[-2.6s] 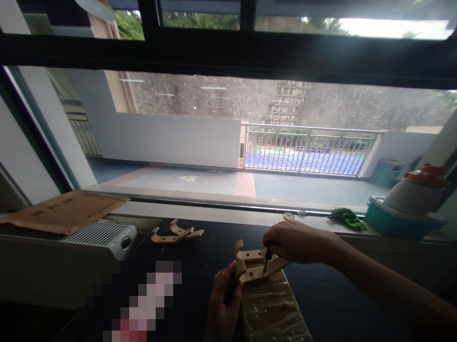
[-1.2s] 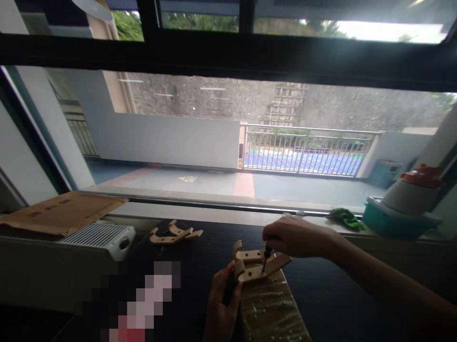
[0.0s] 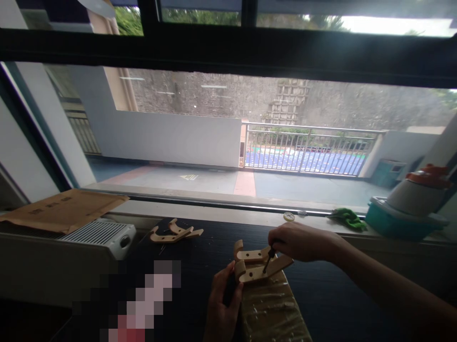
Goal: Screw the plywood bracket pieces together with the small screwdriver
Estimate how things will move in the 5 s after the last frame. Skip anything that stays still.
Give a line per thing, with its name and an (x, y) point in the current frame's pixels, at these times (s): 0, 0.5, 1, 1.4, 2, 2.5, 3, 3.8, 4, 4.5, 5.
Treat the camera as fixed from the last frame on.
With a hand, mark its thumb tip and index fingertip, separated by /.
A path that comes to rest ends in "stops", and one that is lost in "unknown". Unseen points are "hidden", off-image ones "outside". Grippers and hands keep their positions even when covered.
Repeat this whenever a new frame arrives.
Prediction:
right hand: (277, 246)/(274, 253) (273, 245)/(272, 254) (274, 245)/(273, 248) (270, 242)/(271, 249) (270, 248)/(270, 254) (267, 243)/(268, 244) (270, 247)/(272, 254) (268, 244)/(268, 247) (267, 244)/(267, 248) (264, 244)/(265, 248) (274, 251)/(270, 254)

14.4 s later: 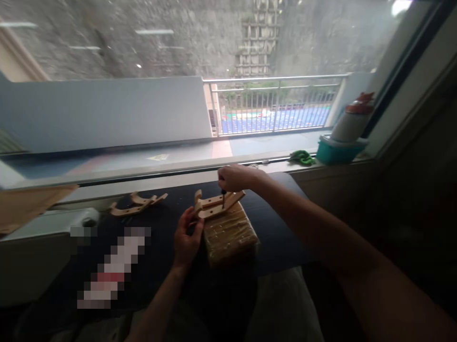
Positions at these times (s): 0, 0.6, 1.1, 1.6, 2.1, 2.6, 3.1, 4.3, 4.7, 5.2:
left hand: (203, 220)/(193, 208) (203, 219)/(193, 208) (203, 218)/(194, 208) (202, 218)/(191, 208) (202, 219)/(194, 208) (201, 224)/(195, 212) (205, 214)/(199, 211) (203, 213)/(202, 205) (201, 221)/(202, 214) (199, 225)/(204, 216)
right hand: (221, 185)/(223, 188) (219, 186)/(221, 188) (222, 185)/(223, 188) (220, 185)/(221, 188) (220, 184)/(224, 188) (217, 185)/(224, 189) (223, 182)/(227, 188) (219, 186)/(222, 191) (221, 183)/(222, 192) (222, 190)/(221, 199)

